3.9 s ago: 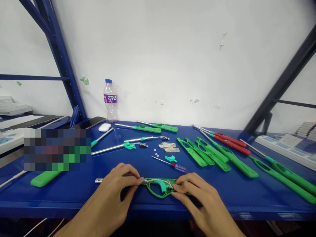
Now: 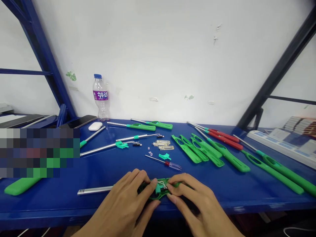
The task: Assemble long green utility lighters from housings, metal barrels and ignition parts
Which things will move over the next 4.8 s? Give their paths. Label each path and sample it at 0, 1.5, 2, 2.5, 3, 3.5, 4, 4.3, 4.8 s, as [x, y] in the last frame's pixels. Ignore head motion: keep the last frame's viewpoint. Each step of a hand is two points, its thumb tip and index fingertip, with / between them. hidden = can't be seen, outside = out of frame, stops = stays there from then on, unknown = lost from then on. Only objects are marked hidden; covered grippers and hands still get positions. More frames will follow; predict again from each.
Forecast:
green lighter body with metal barrel and teal trigger: [158, 188] [158, 192] [158, 189] [157, 186] [152, 185] stops
clear gas cartridge: hidden hidden hidden hidden hidden [164, 135] [164, 137] [161, 140] [160, 141]
left hand: [151, 194]/[158, 182] [149, 190]/[160, 184] [154, 196]/[159, 182] [152, 191]/[158, 181] [145, 144]/[150, 149] [153, 153]/[150, 150] [153, 133]/[151, 134] [153, 134]/[152, 134] [155, 135]/[155, 134]
right hand: [172, 194]/[170, 201] [165, 200]/[166, 202] [208, 169]/[202, 167] [184, 156]/[180, 155] [163, 146]/[166, 143] [166, 138]/[166, 135] [162, 139]/[162, 138] [158, 144]/[158, 141] [157, 144]/[158, 141]

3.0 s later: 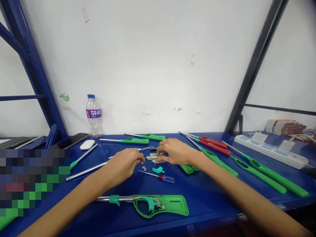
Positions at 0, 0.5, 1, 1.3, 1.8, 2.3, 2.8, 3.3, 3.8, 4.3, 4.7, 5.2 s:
clear gas cartridge: hidden [157, 148] [157, 150] [154, 153] [153, 154] [150, 154] [150, 155] [148, 158] [149, 155] [184, 177] [171, 212] [167, 220]
tiny clear plastic ring: hidden hidden [144, 149] [145, 150] [146, 151] [146, 154] [146, 156] [145, 159] hidden hidden hidden hidden
left hand: [138, 159]/[144, 164] [147, 168]/[145, 165] [146, 148]/[144, 148] [146, 148]/[146, 148] [148, 149]/[148, 147] [149, 150]/[149, 147] [150, 155]/[149, 143] [148, 153]/[149, 151] [151, 156]/[147, 150] [122, 199]/[134, 194] [128, 200]/[138, 200] [126, 200]/[136, 205]
right hand: [157, 160]/[160, 156] [159, 151]/[159, 147] [155, 152]/[155, 151] [151, 158]/[152, 155] [151, 158]/[151, 155] [152, 157]/[151, 159] [153, 156]/[150, 158] [156, 158]/[149, 160] [153, 158]/[149, 159] [167, 192]/[178, 190] [165, 198]/[165, 212] [158, 197]/[160, 205]

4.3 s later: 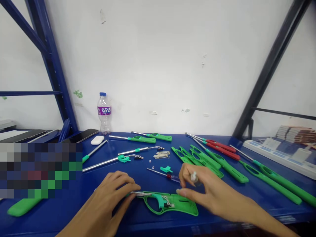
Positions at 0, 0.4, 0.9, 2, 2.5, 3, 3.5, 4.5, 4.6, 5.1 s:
clear gas cartridge: [195, 178] [181, 212] [178, 218] [181, 187] [175, 186] [175, 187] [175, 188] [174, 192] stops
left hand: [134, 195]/[145, 190] [138, 196]/[148, 197] [136, 196]/[146, 202] [154, 185]/[166, 182] [157, 186]/[164, 192] [158, 187]/[164, 191] [157, 188]/[165, 193] [159, 190]/[166, 198] [160, 189]/[167, 194] [134, 192]/[141, 196]
right hand: [177, 191]/[189, 190] [174, 197]/[174, 211] [169, 195]/[169, 203] [173, 188]/[177, 185] [174, 187]/[168, 188] [174, 188]/[168, 188] [173, 190]/[165, 189] [172, 194]/[168, 197] [172, 194]/[168, 194] [174, 190]/[172, 197]

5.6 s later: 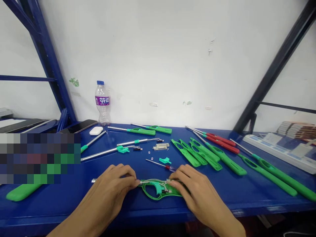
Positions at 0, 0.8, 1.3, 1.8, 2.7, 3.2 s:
left hand: [132, 178]/[137, 192] [130, 182]/[135, 182] [137, 175]/[141, 184] [146, 178]/[155, 184] [150, 185]/[158, 185] [147, 187]/[166, 183]

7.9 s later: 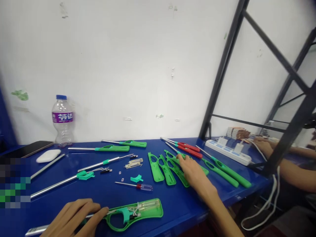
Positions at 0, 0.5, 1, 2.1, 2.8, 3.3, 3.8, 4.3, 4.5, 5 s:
green lighter body with metal barrel and teal trigger: hidden hidden [126, 214] [120, 219] [122, 218] [123, 215] [123, 216] [118, 219] [118, 220] [123, 219]
green housing half: [175, 158] [182, 158] [168, 183] [131, 199] [148, 187] [195, 164] [189, 168] stops
green housing half: [156, 169] [156, 169] [156, 169] [156, 169] [156, 169] [156, 169] [161, 165] [142, 182] [136, 192] [138, 205]
right hand: [180, 167]/[180, 160] [180, 163]/[181, 158] [172, 174]/[176, 203] [168, 168]/[141, 186] [161, 186]/[158, 180] [191, 163]/[192, 164] [165, 167]/[165, 170] [167, 169]/[169, 182] [161, 175]/[163, 188] [154, 207]/[150, 194]

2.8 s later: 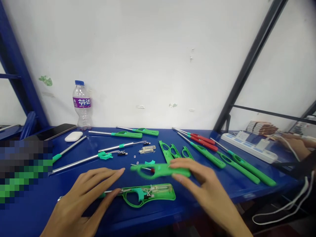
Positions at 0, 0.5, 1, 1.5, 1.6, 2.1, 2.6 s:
green housing half: [162, 171] [208, 154] [202, 158] stops
green housing half: [166, 153] [166, 153] [172, 153] [156, 166] [151, 174] [150, 186] [149, 193]
left hand: [118, 190]/[123, 172] [115, 191]/[119, 181] [114, 189]/[119, 179] [118, 186]/[121, 160] [114, 186]/[122, 168] [113, 183]/[126, 179] [115, 192]/[126, 192]
right hand: [175, 172]/[171, 166] [203, 154]/[203, 154] [176, 155]/[176, 158] [182, 156]/[182, 169] [175, 161]/[175, 173] [166, 189]/[161, 177] [164, 198]/[159, 184]

